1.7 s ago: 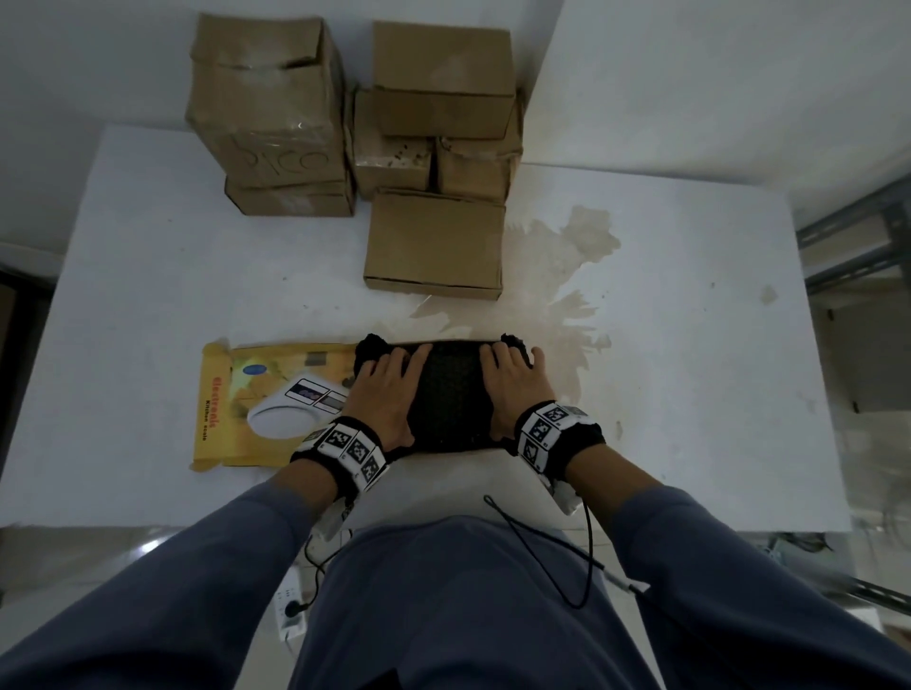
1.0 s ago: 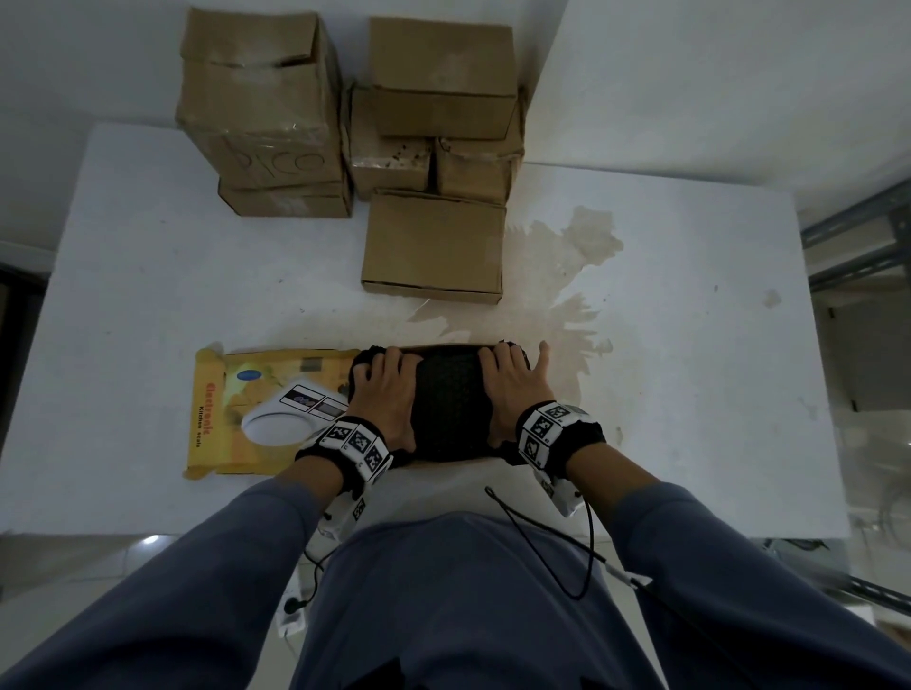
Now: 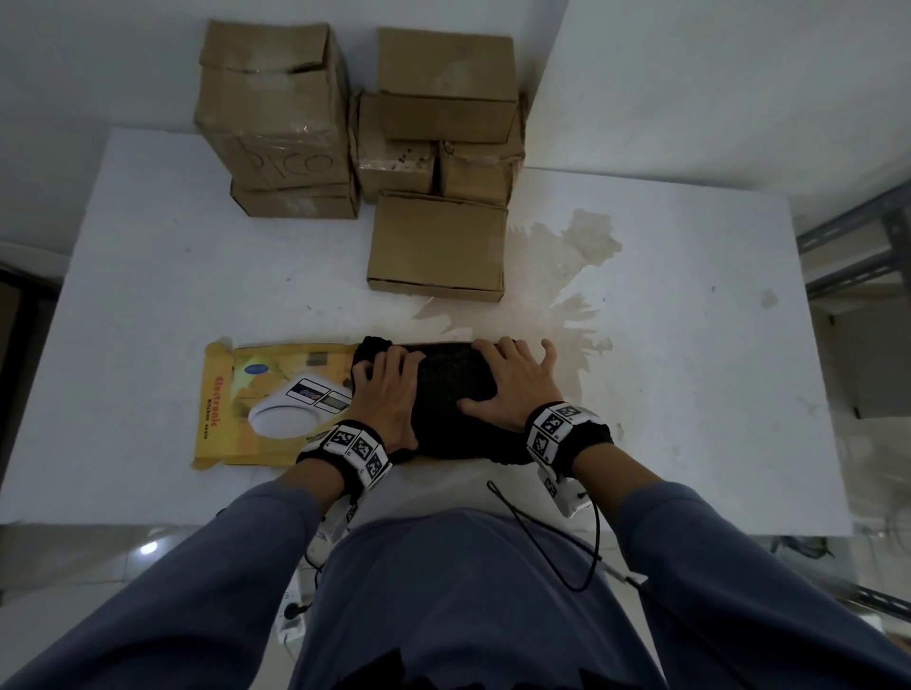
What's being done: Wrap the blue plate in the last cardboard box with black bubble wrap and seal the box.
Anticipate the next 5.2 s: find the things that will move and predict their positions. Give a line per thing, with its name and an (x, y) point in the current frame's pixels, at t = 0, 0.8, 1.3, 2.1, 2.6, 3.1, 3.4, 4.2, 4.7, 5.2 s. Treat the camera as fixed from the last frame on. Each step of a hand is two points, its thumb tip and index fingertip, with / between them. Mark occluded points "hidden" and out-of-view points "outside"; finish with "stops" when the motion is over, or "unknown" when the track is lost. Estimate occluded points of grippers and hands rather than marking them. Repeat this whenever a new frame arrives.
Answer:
left hand: (415, 446)/(417, 361) (412, 443)/(423, 354) (416, 445)/(430, 352) (433, 454)/(441, 375) (429, 453)/(449, 392) (430, 450)/(442, 396) (432, 447)/(444, 389) (428, 446)/(440, 399) (422, 450)/(434, 402) (414, 446)/(434, 402)
right hand: (458, 400)/(476, 346) (472, 431)/(483, 353) (485, 457)/(472, 365) (488, 460)/(470, 369) (489, 456)/(475, 369) (490, 459)/(474, 407) (469, 454)/(466, 441) (472, 457)/(483, 450) (487, 468)/(482, 433) (489, 456)/(478, 364)

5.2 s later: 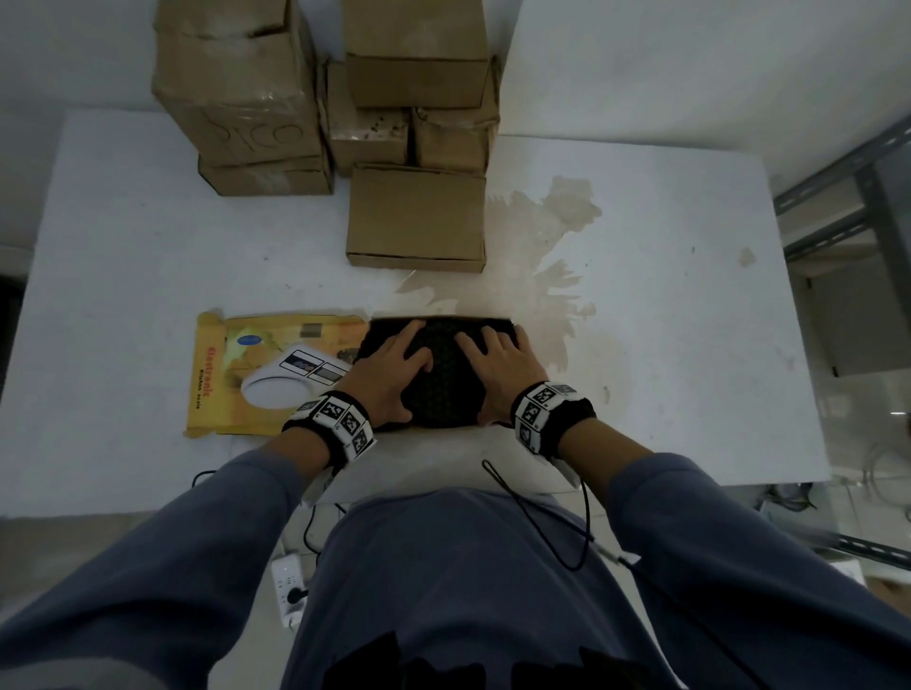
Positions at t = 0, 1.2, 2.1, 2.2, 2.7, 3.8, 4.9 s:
left hand: (404, 418)/(422, 374) (384, 417)/(394, 361) (364, 405)/(397, 341) (368, 396)/(393, 342) (395, 402)/(387, 332) (380, 388)/(398, 328) (425, 392)/(391, 339)
right hand: (480, 424)/(464, 334) (497, 404)/(495, 347) (493, 397)/(481, 330) (495, 393)/(482, 329) (492, 402)/(498, 331) (490, 404)/(490, 340) (505, 389)/(508, 355)

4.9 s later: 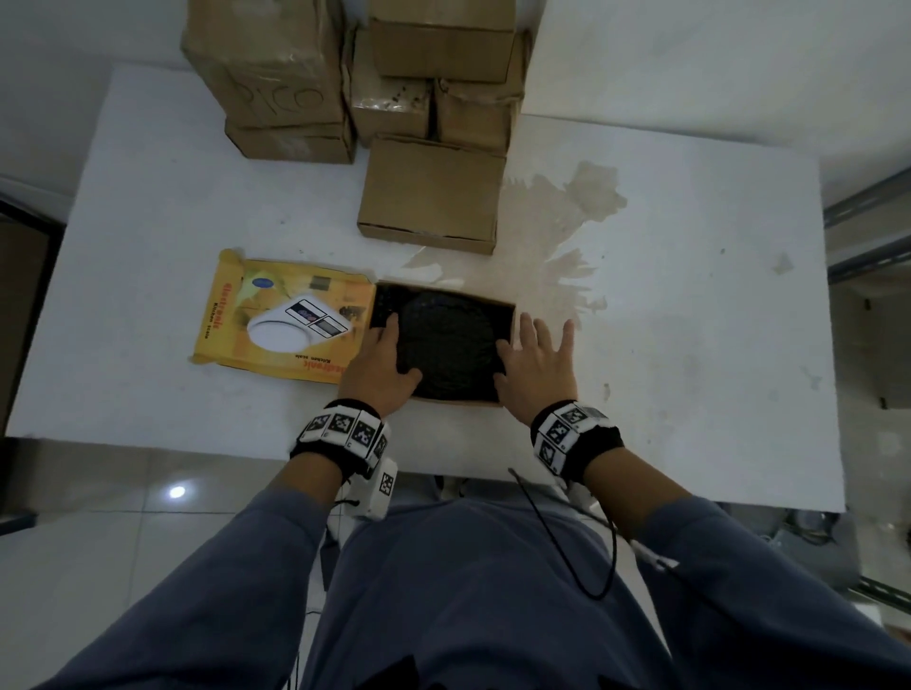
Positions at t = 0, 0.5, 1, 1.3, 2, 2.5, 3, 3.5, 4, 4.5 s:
flat cardboard box with yellow printed inner lid: (363, 330) (361, 332) (304, 323) (294, 324) (311, 328) (349, 337) (368, 343) (333, 310) (306, 305) (310, 310)
black bubble wrap: (446, 343) (441, 341) (374, 339) (374, 339) (374, 339) (374, 339) hidden hidden hidden hidden
left hand: (418, 368)/(391, 312) (395, 370)/(392, 331) (288, 363)/(265, 362) (256, 363)/(253, 348) (266, 362)/(252, 350) (296, 363)/(302, 358) (380, 385)/(347, 375) (334, 369)/(298, 349) (322, 368)/(310, 374) (343, 371)/(322, 375)
right hand: (498, 374)/(507, 341) (492, 385)/(504, 357) (436, 385)/(448, 362) (400, 342)/(411, 325) (329, 247)/(296, 222) (375, 226)/(347, 257) (427, 310)/(418, 304) (406, 301)/(402, 294) (384, 295)/(394, 286) (390, 308)/(398, 298)

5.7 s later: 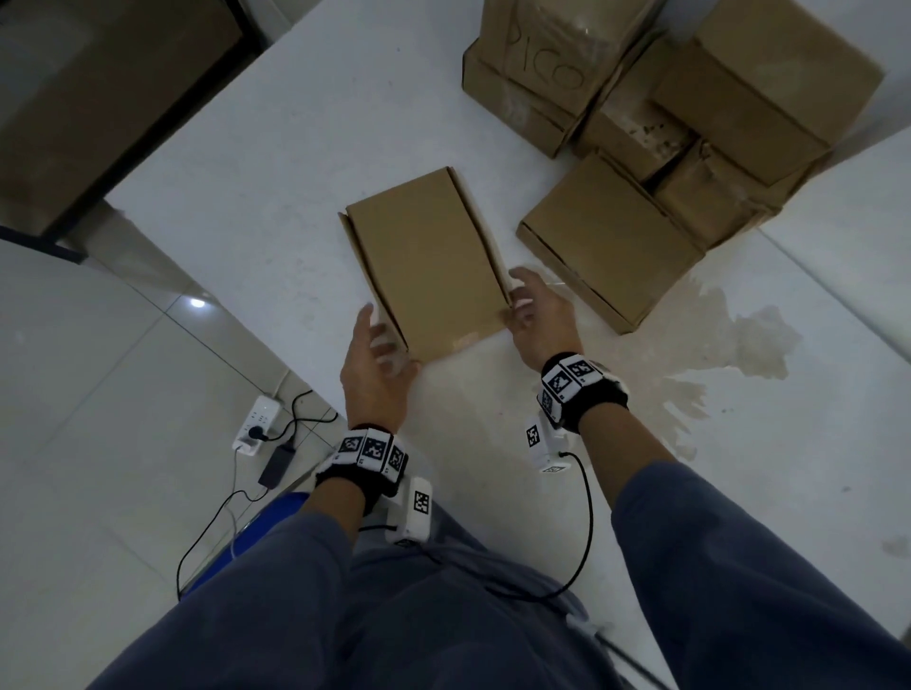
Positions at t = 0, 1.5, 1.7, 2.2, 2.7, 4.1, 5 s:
flat cardboard box with yellow printed inner lid: (427, 262) (420, 249) (417, 264) (418, 263) (416, 264) (463, 231) (641, 234)
left hand: (417, 356)/(376, 306) (409, 319)/(463, 225) (419, 334)/(438, 257) (424, 331)/(433, 264) (418, 336)/(431, 261) (434, 303)/(481, 229) (594, 262)/(607, 150)
right hand: (514, 317)/(506, 281) (464, 281)/(509, 239) (457, 260)/(504, 243) (468, 265)/(508, 242) (480, 276)/(509, 248) (565, 261)/(564, 268) (680, 271)/(694, 285)

